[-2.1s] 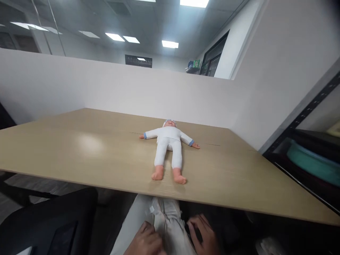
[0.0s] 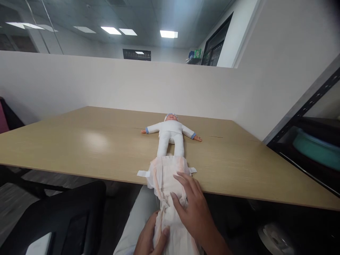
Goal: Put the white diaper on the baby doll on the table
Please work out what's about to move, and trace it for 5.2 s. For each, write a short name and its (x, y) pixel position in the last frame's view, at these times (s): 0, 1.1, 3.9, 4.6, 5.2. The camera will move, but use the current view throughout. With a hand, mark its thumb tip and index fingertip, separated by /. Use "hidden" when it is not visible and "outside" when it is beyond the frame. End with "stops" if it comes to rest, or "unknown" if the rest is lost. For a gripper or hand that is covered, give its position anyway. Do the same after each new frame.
white diaper: (169, 202) (166, 189) (166, 145) (167, 149) (167, 145)
right hand: (177, 192)/(175, 178) (165, 194)/(163, 176) (179, 141)/(177, 144) (185, 153)/(177, 154) (181, 152)/(174, 149)

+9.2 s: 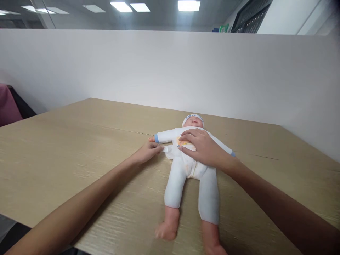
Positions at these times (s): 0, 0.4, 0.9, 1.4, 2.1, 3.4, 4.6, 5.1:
white diaper: (190, 159) (193, 158) (193, 158) (191, 158) (193, 158) (196, 159) (196, 163) (197, 163)
right hand: (181, 148)/(179, 144) (180, 149)/(180, 138) (185, 139)/(194, 142) (187, 138)/(191, 144) (190, 137)/(193, 142) (200, 182)/(198, 177) (205, 178)/(213, 174) (202, 179)/(203, 181)

